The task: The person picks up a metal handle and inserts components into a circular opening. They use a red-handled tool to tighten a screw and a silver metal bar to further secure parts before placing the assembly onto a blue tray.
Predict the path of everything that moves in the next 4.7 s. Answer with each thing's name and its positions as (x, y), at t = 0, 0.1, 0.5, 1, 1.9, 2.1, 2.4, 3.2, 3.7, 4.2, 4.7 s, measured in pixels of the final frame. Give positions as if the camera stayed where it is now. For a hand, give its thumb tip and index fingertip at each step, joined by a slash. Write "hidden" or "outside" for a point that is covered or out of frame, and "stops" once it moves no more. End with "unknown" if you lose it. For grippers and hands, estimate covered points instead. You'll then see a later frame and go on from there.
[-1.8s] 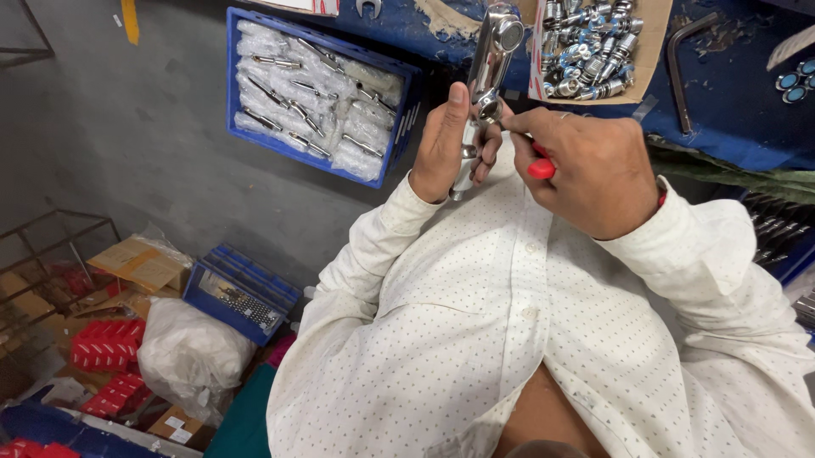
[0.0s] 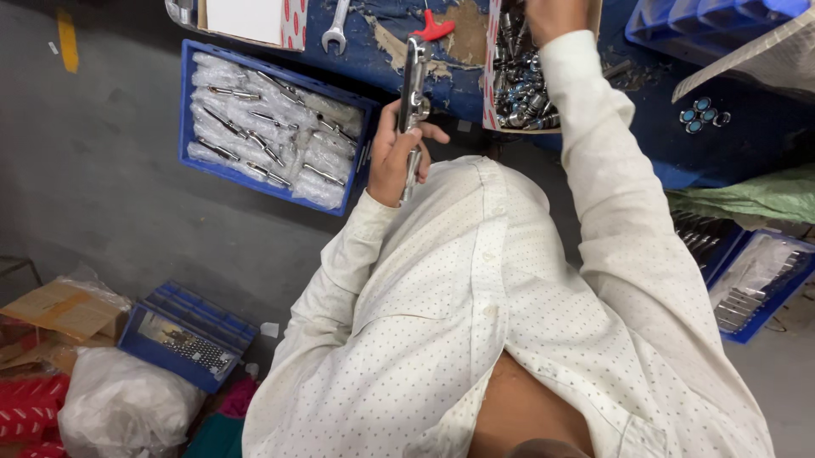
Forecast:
chrome faucet handle: (411, 104) (417, 107) (465, 108) (474, 112) (489, 117) (500, 123) (475, 118) (472, 114) (491, 120) (496, 130) (521, 79)
large L-shaped metal Allen key: (623, 119) (623, 119) (623, 119) (623, 119) (623, 119) (623, 119) (623, 119) (623, 97) (638, 114) (603, 134) (565, 133)
chrome threaded valve insert: hidden hidden (506, 127) (498, 130) (501, 133) (505, 140) (490, 130) (483, 128) (495, 131) (511, 142) (531, 102)
left hand: (414, 129)/(418, 104) (417, 132)/(427, 98) (441, 115)/(479, 93) (456, 127)/(477, 115) (479, 152)/(478, 120) (483, 165)/(475, 118) (467, 146)/(470, 116) (461, 128)/(487, 121) (472, 120)/(504, 146) (494, 128)/(498, 164) (520, 118)/(528, 87)

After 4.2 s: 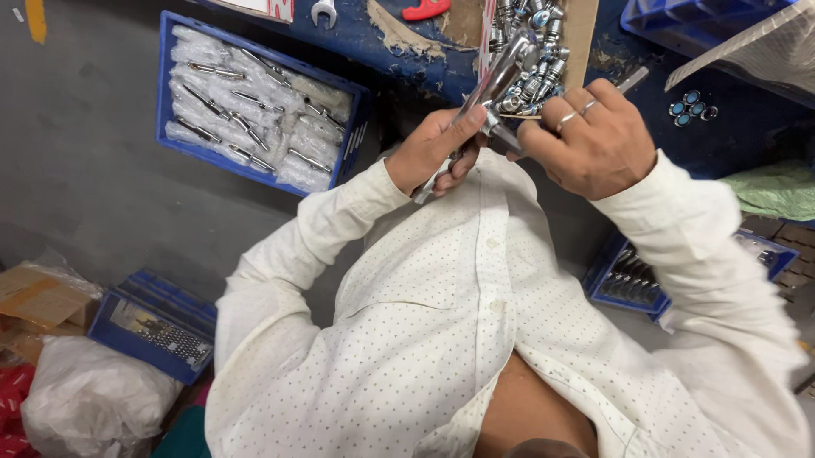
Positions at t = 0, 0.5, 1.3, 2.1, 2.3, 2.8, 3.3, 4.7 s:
chrome faucet handle: (476, 112) (499, 58) (523, 62) (544, 148) (553, 53) (537, 2) (496, 82) (597, 159)
large L-shaped metal Allen key: (579, 112) (543, 112) (572, 113) (523, 185) (602, 152) (599, 62) (539, 129) (583, 267)
chrome threaded valve insert: (492, 123) (510, 82) (531, 95) (543, 54) (546, 44) (553, 20) (502, 99) (578, 203)
left hand: (474, 108)/(479, 147) (499, 95)/(507, 70) (524, 112)/(513, 66) (504, 178)/(509, 142) (538, 113)/(550, 115) (543, 51)/outside (491, 104)/(492, 125) (559, 221)/(583, 208)
right hand: (518, 147)/(540, 131) (513, 117)/(533, 105) (561, 142)/(544, 125) (564, 190)/(546, 173) (630, 105)/(661, 119) (627, 97)/(567, 137) (539, 143)/(555, 150) (509, 292)/(565, 308)

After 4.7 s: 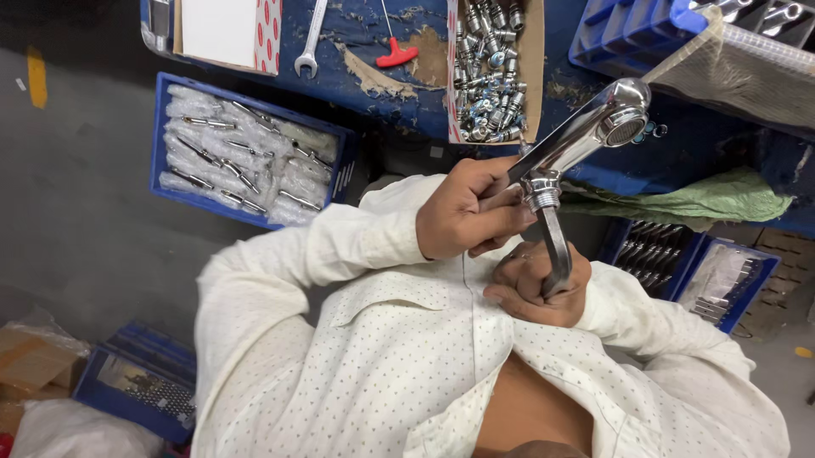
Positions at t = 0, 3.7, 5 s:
chrome faucet handle: (554, 153) (695, 91) (372, 138)
left hand: (527, 212)/(548, 199) (627, 180)/(635, 97) (391, 165)/(377, 125)
right hand: (491, 288)/(545, 298) outside unknown

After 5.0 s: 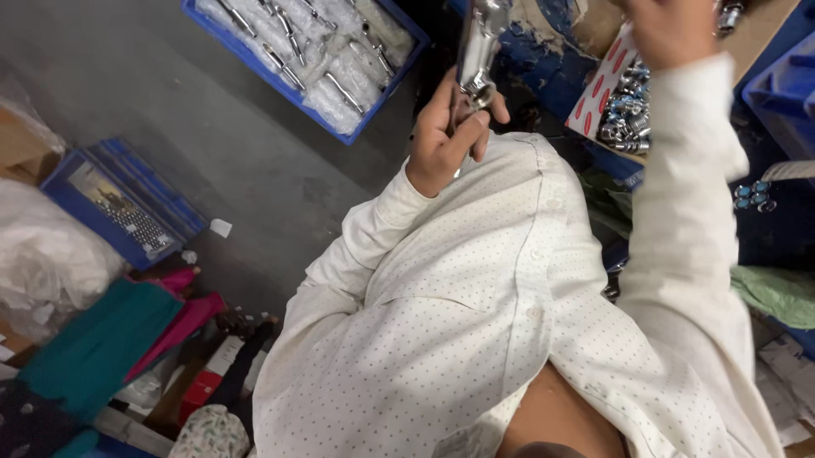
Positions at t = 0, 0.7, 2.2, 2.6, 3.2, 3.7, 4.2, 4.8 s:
chrome faucet handle: (475, 70) (538, 94) (484, 36) (503, 116) (628, 204) (633, 202) (618, 195) (585, 135)
red T-handle hex key: hidden (619, 194) (696, 195) (690, 196) (758, 226) (785, 250) (722, 203) (748, 261)
left hand: (482, 114)/(489, 56) (530, 126)/(534, 113) (478, 71)/(478, 26) (488, 142)/(503, 123) (601, 214)/(621, 229) (588, 214)/(585, 221) (599, 221)/(583, 233) (563, 178)/(586, 146)

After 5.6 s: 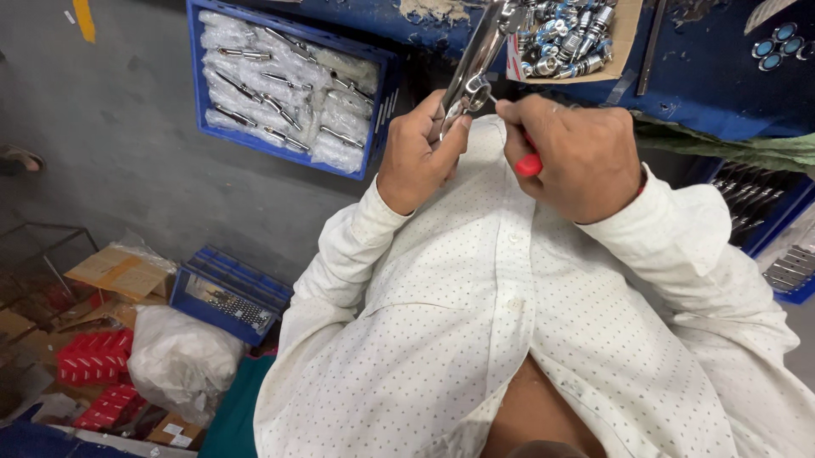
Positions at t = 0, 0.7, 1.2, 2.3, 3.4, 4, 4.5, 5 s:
chrome faucet handle: (471, 74) (466, 68) (478, 66) (482, 68) (422, 83) (534, 119) (423, 56) (420, 68)
red T-handle hex key: (527, 162) (535, 137) (573, 151) (551, 145) hidden hidden hidden hidden
left hand: (466, 120)/(472, 105) (463, 99)/(466, 69) (473, 104)/(480, 104) (472, 113)/(481, 78) (418, 124)/(440, 83) (493, 163)/(517, 125) (436, 94)/(450, 46) (428, 106)/(440, 60)
right hand: (508, 129)/(511, 117) (506, 109)/(512, 105) (539, 113)/(536, 108) (520, 111)/(523, 99) outside (571, 124)/(557, 78) (576, 4)/outside outside

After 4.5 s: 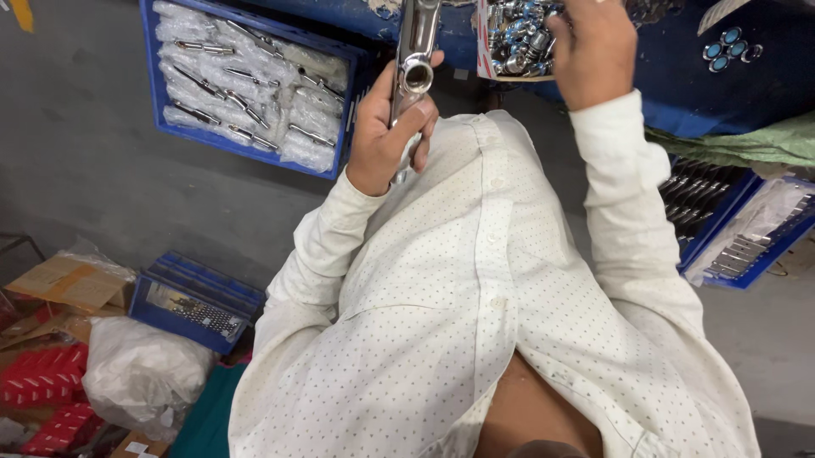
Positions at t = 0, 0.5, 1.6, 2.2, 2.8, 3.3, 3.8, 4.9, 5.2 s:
chrome faucet handle: (414, 70) (411, 81) (447, 78) (466, 86) (495, 88) (423, 49) (470, 60) (512, 1) outside
large L-shaped metal Allen key: (619, 45) (619, 45) (619, 45) (619, 45) (619, 45) (630, 3) (667, 23) (508, 114) (524, 112)
chrome threaded valve insert: hidden hidden (467, 87) (484, 95) (451, 73) (426, 57) (477, 68) hidden hidden
left hand: (428, 107)/(441, 60) (419, 119)/(430, 73) (415, 97)/(445, 53) (448, 126)/(463, 72) (478, 140)/(476, 65) (415, 63)/(458, 44) (448, 71)/(481, 95) (496, 45)/outside (519, 28)/outside
right hand: (560, 19)/(562, 1) outside (472, 94)/(473, 75) (481, 95)/(501, 89) (503, 98)/(498, 86) (608, 22)/(619, 24) (641, 48)/(642, 55) (572, 12)/(519, 58) (603, 5)/(551, 56)

